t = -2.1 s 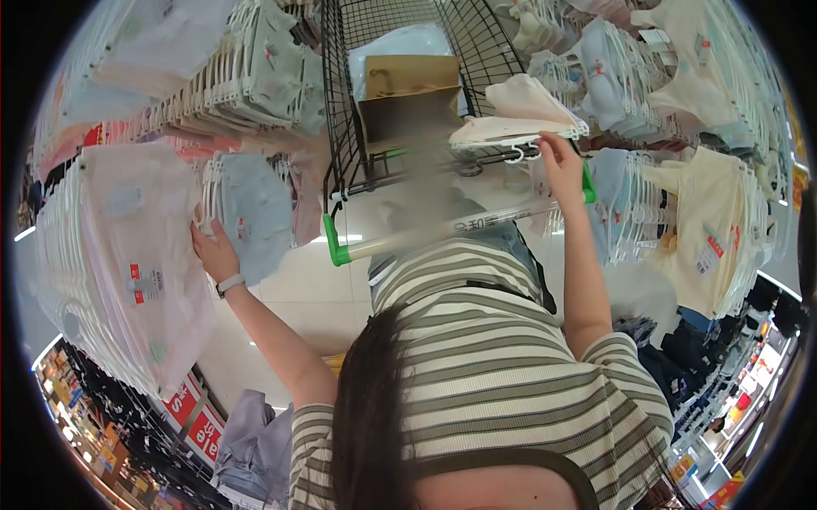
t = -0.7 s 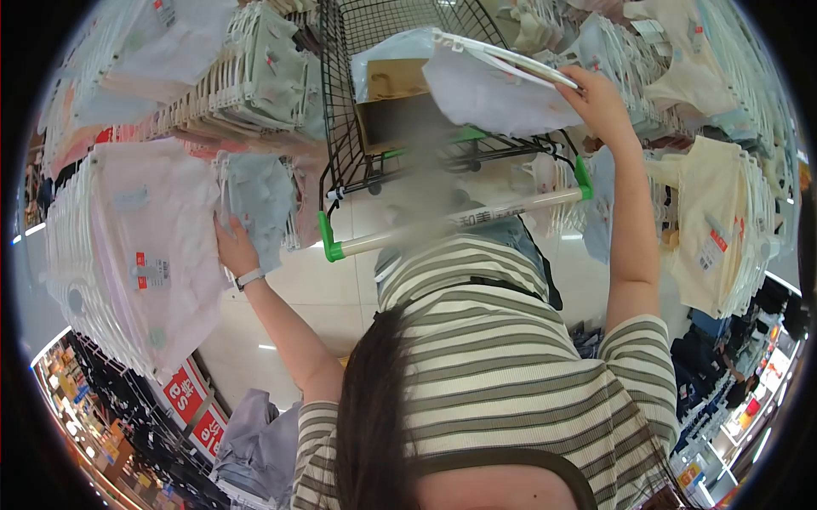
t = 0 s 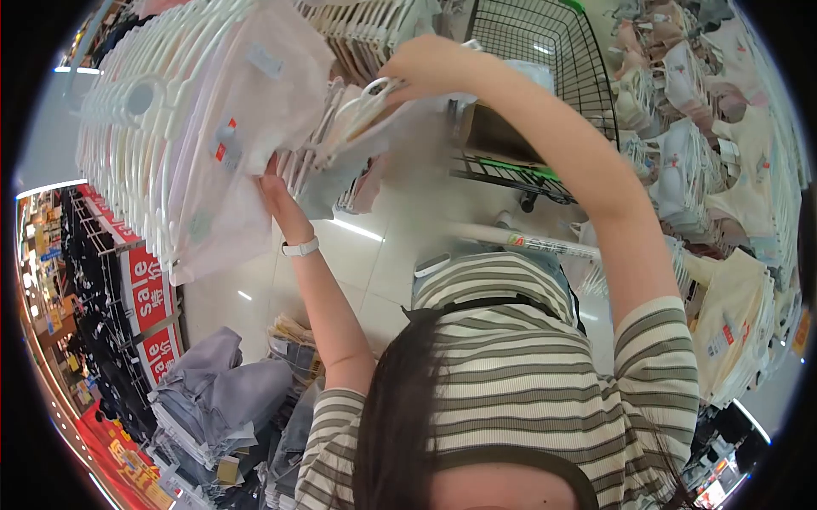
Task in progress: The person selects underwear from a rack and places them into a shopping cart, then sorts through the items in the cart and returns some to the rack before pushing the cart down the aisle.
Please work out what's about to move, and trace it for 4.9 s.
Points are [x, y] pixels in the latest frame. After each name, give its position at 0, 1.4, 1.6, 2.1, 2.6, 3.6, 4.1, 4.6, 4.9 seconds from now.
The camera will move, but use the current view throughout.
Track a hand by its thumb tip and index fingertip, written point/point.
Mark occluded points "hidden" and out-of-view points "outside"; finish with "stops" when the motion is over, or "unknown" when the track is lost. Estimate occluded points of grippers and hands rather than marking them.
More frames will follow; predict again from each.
shopping cart with green trim: [530, 108] [530, 108] [530, 108] [530, 108] [530, 108] [529, 117] [540, 117] [545, 88] [547, 71]
bunch of pastel underwear on white hangers: [364, 124] [351, 148] [349, 154] [351, 164] [351, 166] [344, 158] stops
left hand: [271, 173]/[269, 155] [324, 165]/[300, 146] [312, 167]/[293, 157] [304, 157]/[302, 153] [304, 159]/[299, 152] [460, 181]/[461, 157] [503, 183]/[504, 177] [517, 158]/[519, 146] [527, 139]/[519, 126]
right hand: [390, 100]/[389, 82] [318, 133]/[317, 124] [316, 139]/[316, 132] [328, 146]/[324, 140] [325, 144]/[319, 141] [559, 174]/[563, 158] [590, 211]/[596, 193] [596, 183]/[601, 173] [598, 162]/[603, 155]

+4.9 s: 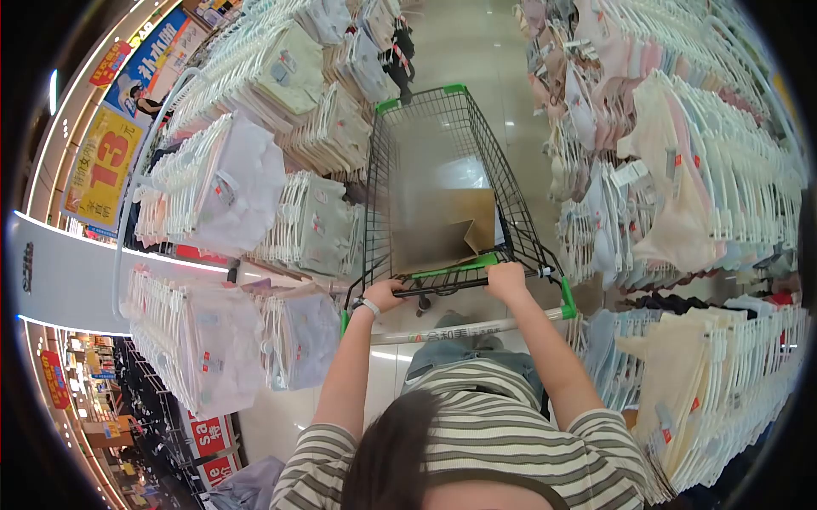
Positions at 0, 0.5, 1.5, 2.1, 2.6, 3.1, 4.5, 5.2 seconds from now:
shopping cart with green trim: [442, 204] [429, 157] [415, 82] [429, 48] [425, 29] [421, 16] outside outside
left hand: [409, 300]/[405, 288] [399, 245]/[396, 239] [394, 145]/[395, 143] [406, 97]/[406, 97] [400, 72]/[400, 72] [396, 52]/[398, 52] [425, 10]/[426, 11] outside
right hand: [488, 287]/[493, 275] [477, 234]/[480, 223] [465, 134]/[469, 127] [469, 87]/[471, 83] [456, 64]/[460, 62] [445, 44]/[450, 43] [467, 8]/[471, 7] outside

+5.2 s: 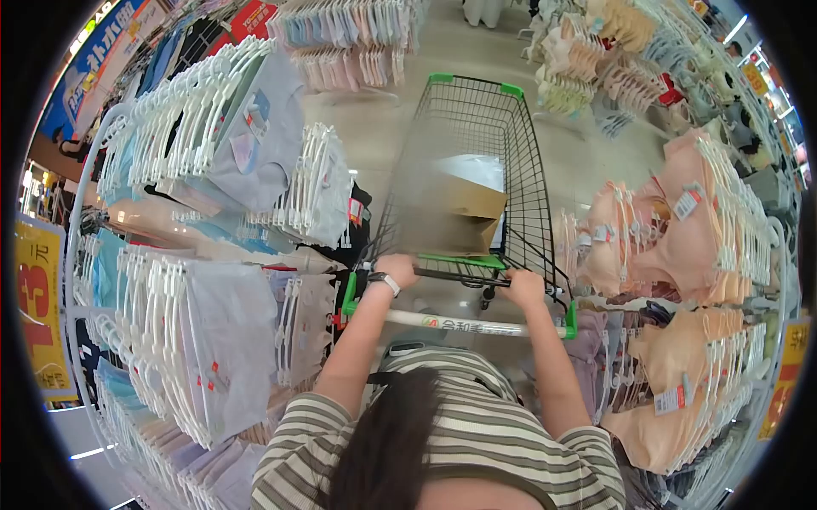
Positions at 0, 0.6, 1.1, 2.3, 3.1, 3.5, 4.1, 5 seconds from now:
shopping cart with green trim: [467, 189] [462, 139] [439, 105] [359, 79] [315, 71] [295, 64] [265, 71] [222, 93]
left hand: [415, 277]/[415, 267] [421, 218]/[418, 215] [425, 185]/[421, 180] [394, 134]/[389, 135] [359, 105]/[353, 108] [335, 91]/[330, 94] [302, 89]/[298, 96] [249, 115]/[247, 120]
right hand: [502, 289]/[509, 280] [504, 227]/[510, 221] [497, 170]/[505, 165] [436, 96]/[439, 89] [385, 63]/[385, 58] [356, 55]/[357, 51] [320, 54]/[320, 52] [267, 71]/[266, 68]

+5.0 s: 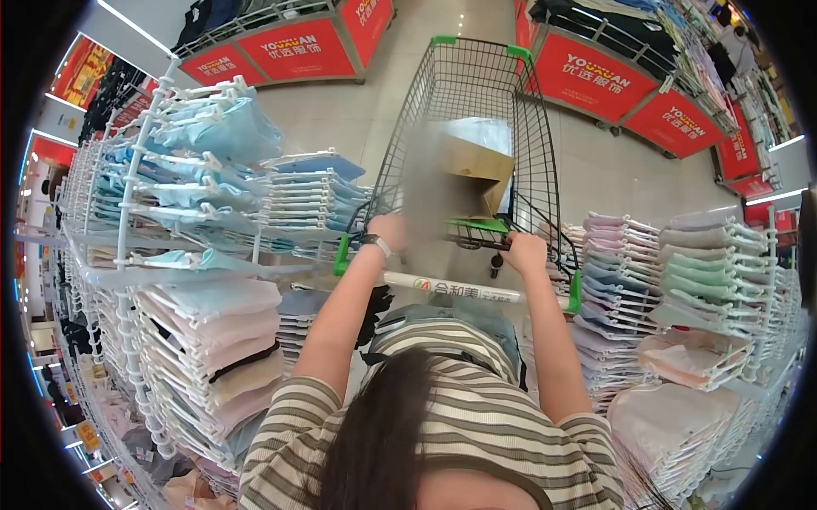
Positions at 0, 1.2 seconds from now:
shopping cart with green trim: [470, 156] [419, 87]
left hand: [410, 237]/[406, 229] [429, 172]/[419, 171]
right hand: [501, 251]/[510, 244] [496, 135]/[506, 128]

